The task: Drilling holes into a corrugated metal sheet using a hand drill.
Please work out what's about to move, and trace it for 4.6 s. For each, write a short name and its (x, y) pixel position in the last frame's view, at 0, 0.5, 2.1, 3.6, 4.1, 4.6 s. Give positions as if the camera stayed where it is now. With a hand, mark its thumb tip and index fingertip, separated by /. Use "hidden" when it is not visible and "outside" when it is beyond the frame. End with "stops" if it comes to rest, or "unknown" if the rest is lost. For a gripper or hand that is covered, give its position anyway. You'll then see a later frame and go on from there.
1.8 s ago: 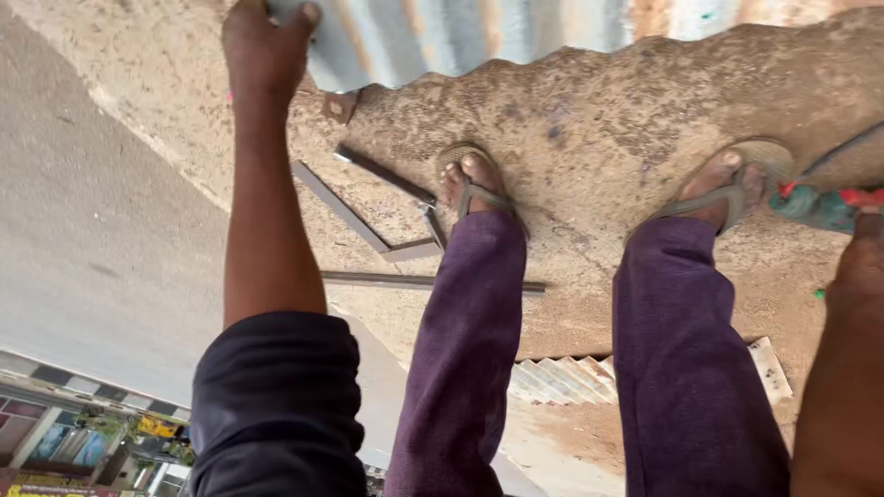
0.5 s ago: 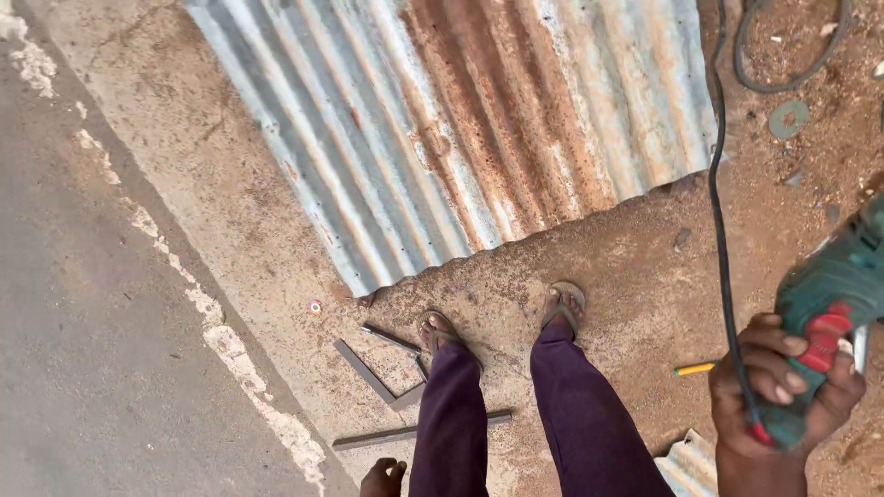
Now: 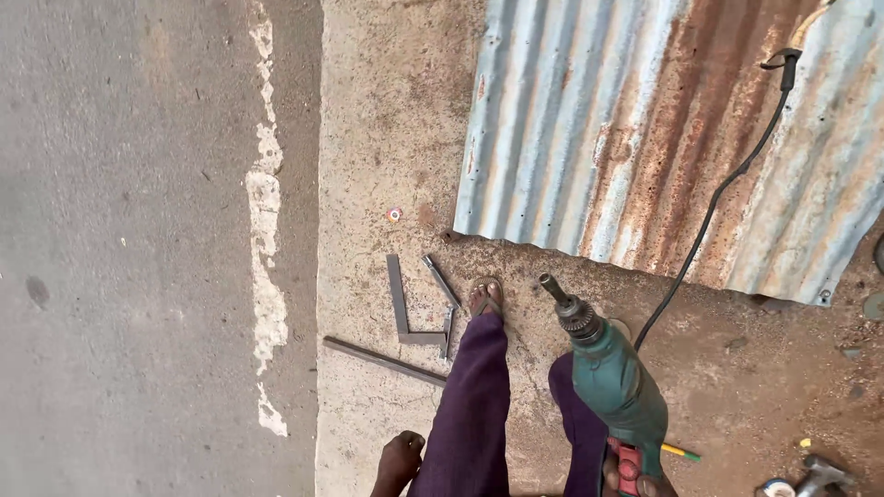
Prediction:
green corded electric drill: hidden hidden (617, 196) (609, 243) (608, 237) (621, 184)
large rusty corrugated metal sheet: (670, 138) (670, 138) (643, 154) (613, 160) (613, 188) hidden
left hand: (418, 439)/(417, 443) (363, 358)/(351, 379) (583, 45)/(561, 52) (591, 45)/(581, 50) (573, 68)/(568, 75) unknown

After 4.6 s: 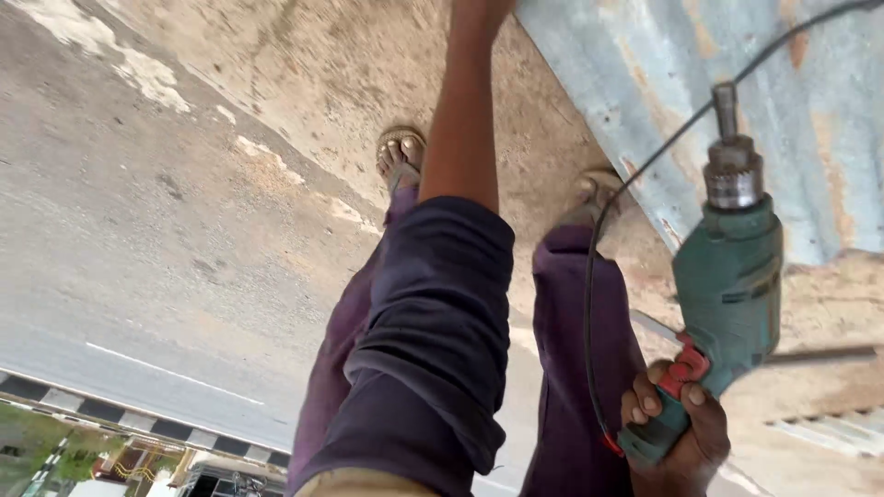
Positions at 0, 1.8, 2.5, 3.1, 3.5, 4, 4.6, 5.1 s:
green corded electric drill: (727, 287) (591, 234) (721, 360) (726, 347) (731, 337) (721, 337) (765, 324) (743, 338)
right hand: (700, 389)/(676, 372) (538, 266)/(538, 227) (713, 405)/(682, 364) (723, 398)/(688, 357) (726, 388)/(690, 348) (704, 357)/(688, 326) (756, 294)/(734, 298) outside/(873, 254)

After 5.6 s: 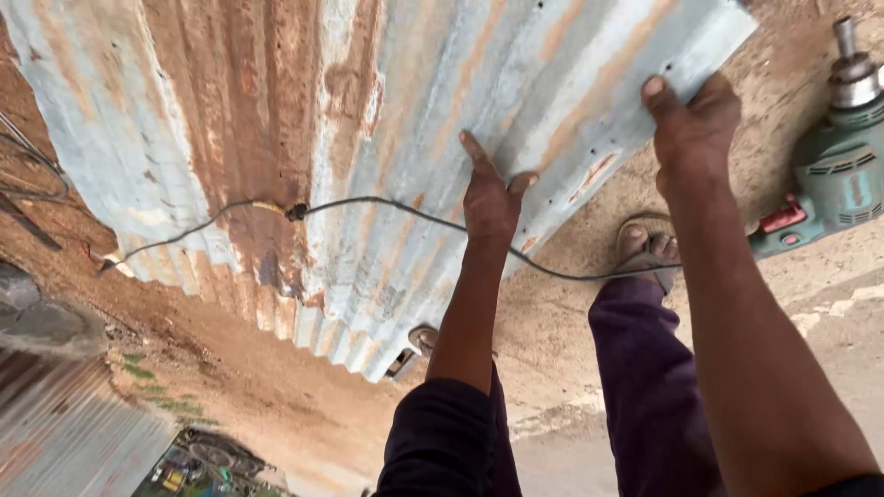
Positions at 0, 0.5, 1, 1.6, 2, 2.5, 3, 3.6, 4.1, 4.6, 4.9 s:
green corded electric drill: (840, 173) (840, 173) (840, 173) (840, 173) (840, 173) (840, 173) (840, 173) (840, 173) (840, 173) outside outside
large rusty corrugated metal sheet: (331, 145) (354, 154) (353, 168) (360, 184) (368, 169) (385, 145) (381, 144) (408, 52) (437, 56) (520, 56) (520, 56)
silver screw: hidden hidden hidden hidden hidden hidden hidden hidden hidden (700, 155) (824, 135)
screw with washer: hidden hidden hidden hidden hidden hidden hidden hidden hidden (671, 140) (671, 121)
left hand: (537, 169)/(457, 128) (533, 185)/(458, 148) (539, 185)/(458, 145) (537, 185)/(460, 148) (544, 188)/(466, 149) (548, 176)/(480, 138) (589, 134)/(586, 114) (591, 115)/(582, 109) (606, 144)/(594, 107) (682, 114)/(678, 111) (699, 103)/(690, 103)
right hand: (648, 71)/(672, 69) (643, 88)/(663, 87) (636, 98)/(691, 88) (627, 127)/(662, 132) (631, 115)/(661, 121) (627, 100)/(647, 102) (613, 102)/(623, 121) (594, 104)/(620, 108) (747, 194)/(805, 193) (807, 209)/(809, 196) (827, 205)/(805, 198)

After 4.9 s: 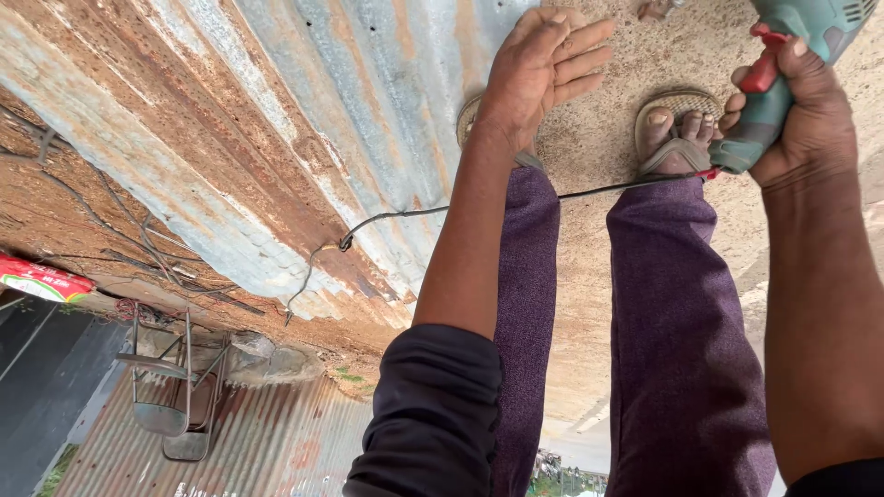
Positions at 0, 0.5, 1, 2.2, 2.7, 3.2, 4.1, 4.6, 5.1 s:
green corded electric drill: (794, 48) (733, 175) (764, 226) (736, 241) (641, 226) (533, 190) (517, 170) (512, 158) (610, 106)
silver screw: (673, 4) (652, 49) stops
screw with washer: (545, 49) (520, 20) (546, 31) (563, 54) (524, 27) outside outside outside hidden
left hand: (559, 20)/(574, 12) (512, 34)/(527, 18) (523, 39)/(559, 19) (561, 62)/(570, 31) (520, 38)/(522, 11) (487, 6)/outside outside (483, 68)/(483, 91) (612, 84)/(558, 74)
right hand: (777, 55)/(765, 50) (754, 261)/(719, 231) (732, 321)/(732, 298) (683, 344)/(709, 312) (630, 327)/(674, 280) (548, 304)/(589, 248) (544, 280)/(583, 221) (523, 259)/(564, 185) (602, 203)/(631, 166)

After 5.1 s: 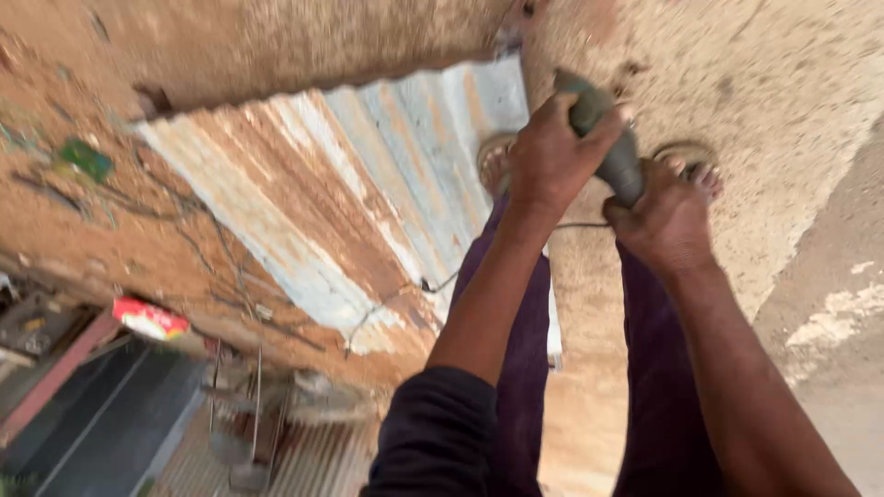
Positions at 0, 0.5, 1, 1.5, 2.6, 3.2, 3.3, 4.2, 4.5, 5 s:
green corded electric drill: (605, 135) (681, 163) (674, 145) (686, 146) (682, 129) (699, 179) (711, 179) (631, 189) (566, 189) (566, 178)
large rusty corrugated metal sheet: (359, 193) (342, 148) (350, 158) (345, 151) stops
rusty screw: (665, 28) (665, 28) (665, 28) (665, 28) (665, 28) hidden hidden (537, 13) stops
left hand: (609, 118)/(568, 111) (474, 57)/(446, 22) (454, 35)/(441, 31) (471, 38)/(434, 10) (391, 49)/(354, 64) outside/(656, 6) (654, 11)/(634, 29) (531, 14)/(558, 19) (520, 13)/(548, 16) outside/(549, 7)
right hand: (613, 213)/(636, 181) (650, 246)/(678, 235) (661, 230)/(689, 214) (672, 232)/(693, 218) (658, 221)/(682, 215) (662, 264)/(695, 259) (670, 267)/(704, 259) (616, 277)/(649, 237) (573, 268)/(614, 221) (565, 267)/(604, 223)

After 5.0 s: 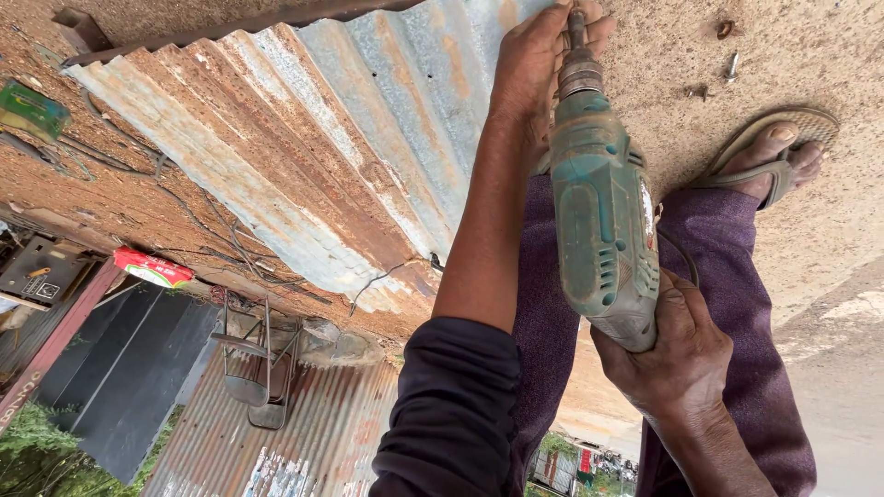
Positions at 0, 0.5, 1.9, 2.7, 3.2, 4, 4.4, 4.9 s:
green corded electric drill: (602, 214) (601, 195) (773, 244) (601, 239) (594, 222) (796, 289) (832, 269) (803, 297)
silver screw: (732, 65) (732, 65) (733, 11) (595, 40) (596, 35) (876, 148) (757, 50) (645, 41)
left hand: outside/(590, 3) outside/(586, 6) (697, 16)/outside (579, 48)/(595, 21) (580, 42)/(593, 25) (783, 140)/(843, 164) (706, 98)/(743, 111) (624, 81)/(643, 77)
right hand: (596, 313)/(644, 270) (587, 305)/(639, 275) (725, 339)/(783, 318) (595, 334)/(655, 290) (587, 326)/(646, 271) (802, 358)/(739, 338) (830, 378)/(764, 344) (736, 395)/(734, 347)

